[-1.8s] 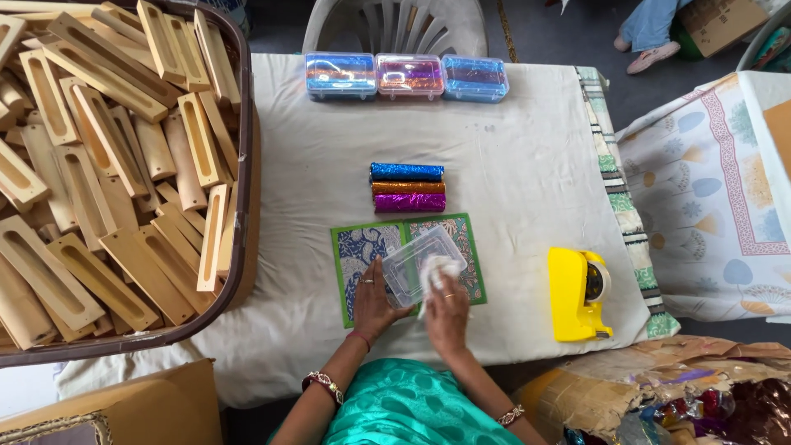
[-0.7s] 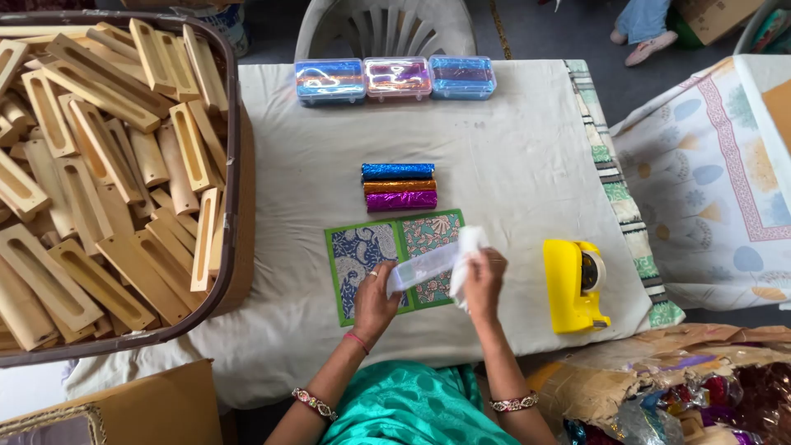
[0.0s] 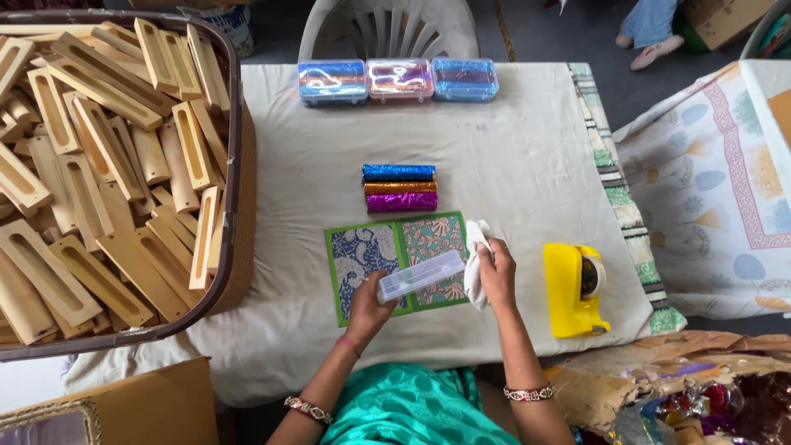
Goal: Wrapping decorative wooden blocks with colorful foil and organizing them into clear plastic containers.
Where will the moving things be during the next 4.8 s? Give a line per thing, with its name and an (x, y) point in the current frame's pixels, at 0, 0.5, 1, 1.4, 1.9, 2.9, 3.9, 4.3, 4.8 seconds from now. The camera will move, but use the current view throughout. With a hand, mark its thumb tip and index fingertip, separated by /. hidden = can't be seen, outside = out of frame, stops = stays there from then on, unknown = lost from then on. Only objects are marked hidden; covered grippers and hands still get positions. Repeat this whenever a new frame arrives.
clear hinged plastic box: (421, 276) (417, 273) (411, 272) (416, 267) (417, 274) (408, 256) (377, 234) (409, 271) (407, 272)
white wiping cloth: (476, 260) (447, 263) (451, 254) (407, 280) (441, 258) (441, 258) (407, 317) (435, 250) (423, 246)
left hand: (396, 296)/(389, 274) (397, 295)/(386, 277) (395, 282)/(376, 266) (367, 269)/(384, 267) (386, 270)/(391, 279) (384, 268)/(392, 260) (373, 266)/(366, 251) (393, 289)/(381, 263) (400, 289)/(394, 265)
right hand: (471, 252)/(471, 245) (464, 253)/(451, 248) (453, 248)/(458, 246) (391, 295)/(393, 277) (443, 259)/(447, 241) (444, 249)/(444, 231) (412, 325)/(409, 309) (439, 249)/(440, 239) (423, 249)/(422, 239)

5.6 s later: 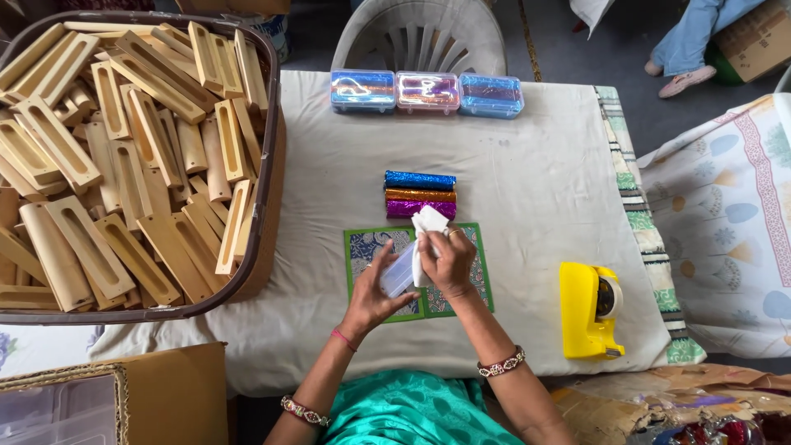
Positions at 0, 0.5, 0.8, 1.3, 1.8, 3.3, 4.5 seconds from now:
clear hinged plastic box: (404, 268) (389, 273) (368, 266) (380, 249) (400, 258) (396, 263) (415, 252)
white wiping cloth: (426, 236) (421, 241) (398, 236) (379, 247) (400, 251) (425, 239) (440, 261)
left hand: (419, 298)/(389, 240) (395, 292)/(378, 256) (377, 277)/(357, 251) (359, 261)/(356, 253) (381, 260)/(377, 253) (374, 261)/(378, 258) (384, 262)/(391, 260)
right hand: (421, 237)/(425, 238) (428, 244)/(423, 237) (390, 254)/(392, 230) (371, 265)/(373, 254) (392, 266)/(395, 254) (415, 241)/(417, 223) (431, 275)/(435, 262)

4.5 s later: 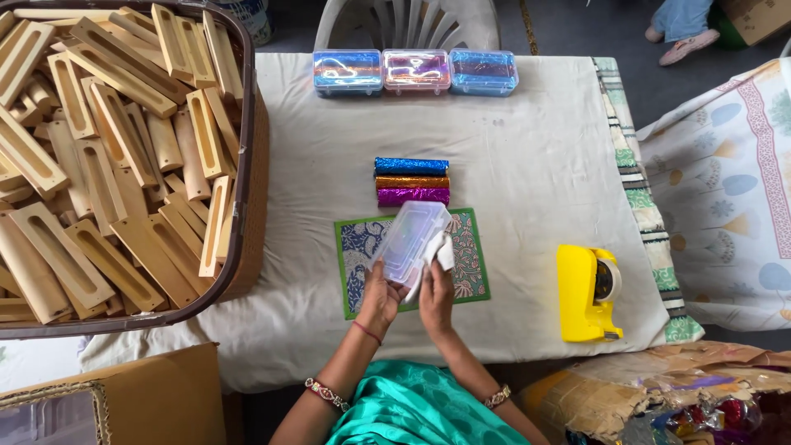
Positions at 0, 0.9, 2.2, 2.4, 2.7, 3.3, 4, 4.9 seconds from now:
clear hinged plastic box: (412, 246) (414, 255) (433, 241) (429, 240) (431, 240) (421, 236) (410, 247) (407, 259)
white wiping cloth: (438, 256) (464, 274) (398, 242) (424, 224) (419, 225) (416, 276) (428, 258) (450, 263)
left hand: (380, 258)/(387, 255) (398, 264)/(369, 240) (379, 221)/(403, 209) (374, 223)/(403, 214) (376, 220)/(404, 210) (363, 215)/(391, 201) (382, 218)/(408, 213) (379, 268)/(389, 266)
right hand: (428, 270)/(432, 256) (469, 264)/(473, 254) (400, 251)/(404, 222) (413, 236)/(406, 214) (411, 237)/(403, 221) (420, 257)/(416, 240) (429, 275)/(417, 257) (452, 268)/(455, 249)

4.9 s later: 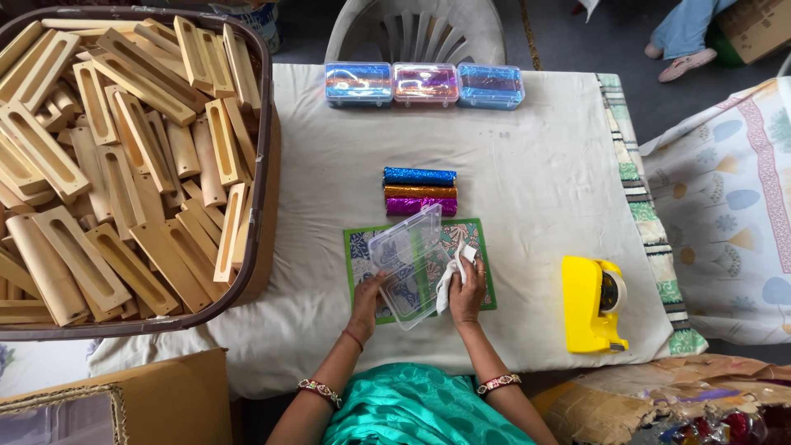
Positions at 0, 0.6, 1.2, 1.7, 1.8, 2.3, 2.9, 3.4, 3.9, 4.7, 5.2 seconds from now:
clear hinged plastic box: (412, 265) (421, 231) (425, 232) (422, 220) (420, 226) (419, 231) (422, 243) (402, 229) (416, 229) (421, 239) (430, 244)
white wiping cloth: (454, 269) (404, 281) (420, 264) (395, 278) (386, 282) (424, 257) (404, 295) (441, 283) (419, 260) (424, 270) (413, 277)
left hand: (384, 273)/(393, 271) (386, 238)/(398, 244) (399, 234)/(397, 243) (374, 224)/(384, 228) (379, 223)/(383, 237) (387, 219)/(383, 229) (402, 242)/(401, 240) (363, 228)/(374, 237) (379, 241)/(391, 248) (393, 227)/(388, 240) (411, 239)/(405, 239)
right hand: (456, 274)/(459, 256) (409, 269)/(409, 247) (424, 256)/(427, 241) (402, 258)/(398, 241) (387, 271)/(380, 254) (431, 270)/(414, 262) (410, 281)/(404, 262) (444, 273)/(432, 256) (423, 256)/(431, 230) (433, 285)/(414, 271) (421, 289)/(409, 270)

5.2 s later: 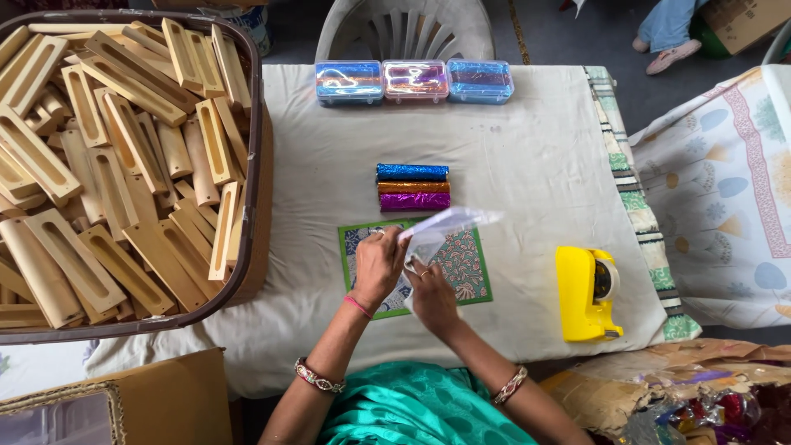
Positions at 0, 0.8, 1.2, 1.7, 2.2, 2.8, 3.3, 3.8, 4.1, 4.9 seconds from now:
clear hinged plastic box: (426, 240) (408, 237) (406, 239) (419, 233) (420, 224) (416, 229) (406, 223) (399, 237) (404, 246) (459, 260)
white wiping cloth: (412, 274) (423, 252) (422, 251) (419, 256) (412, 284) (409, 285) (399, 290) (477, 262) (455, 262) (459, 284)
left hand: (407, 235)/(401, 236) (372, 237)/(387, 245) (368, 239)/(383, 248) (389, 240)/(387, 251) (383, 227)/(391, 233) (382, 232)/(392, 239) (374, 235)/(383, 240) (345, 233)/(368, 240) (358, 233)/(377, 244) (398, 240)/(407, 222)
right hand: (420, 286)/(406, 267) (414, 271)/(425, 246) (413, 267)/(420, 246) (416, 264)/(425, 242) (408, 268)/(397, 254) (411, 288)/(404, 273) (396, 276)/(386, 262) (495, 270)/(489, 250) (468, 252)/(458, 237) (417, 293)/(409, 280)

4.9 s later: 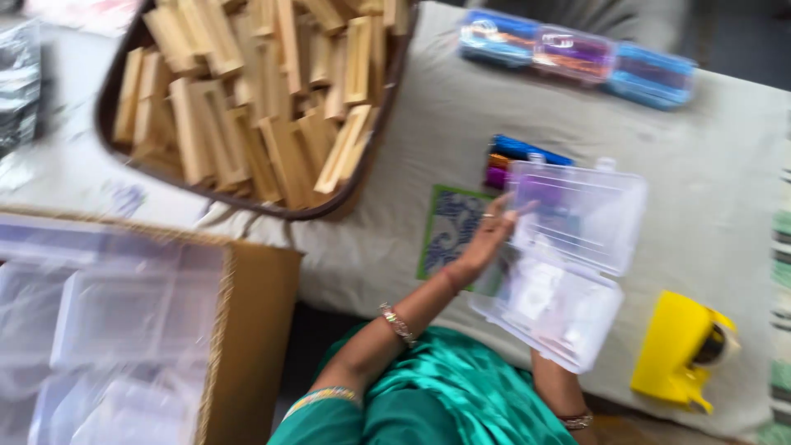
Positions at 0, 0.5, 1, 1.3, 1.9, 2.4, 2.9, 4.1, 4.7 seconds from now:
clear hinged plastic box: (564, 260) (529, 219) (471, 222) (477, 224) (467, 210) (464, 200) (461, 201) (453, 206) (452, 200)
white wiping cloth: (539, 284) (499, 286) (622, 300) (634, 301) stops
magenta foil-wrapped block: (524, 184) (524, 184) (524, 184) (524, 184) (524, 184) (530, 185) (528, 186) (451, 214) (453, 202)
left hand: (514, 215)/(527, 202) (468, 199)/(479, 179) (423, 202)/(433, 206) (439, 202)/(447, 209) (421, 192)/(423, 191) (421, 191)/(417, 185) (417, 192)/(414, 187) (419, 193)/(422, 180) (432, 208)/(419, 180)
right hand: (501, 274)/(497, 258) (503, 266)/(490, 257) (634, 289)/(640, 285) (586, 275)/(601, 267) (529, 222)/(538, 214) (527, 204)/(538, 183) (524, 207)/(530, 183) (466, 227)/(461, 215) (468, 224)/(474, 197)

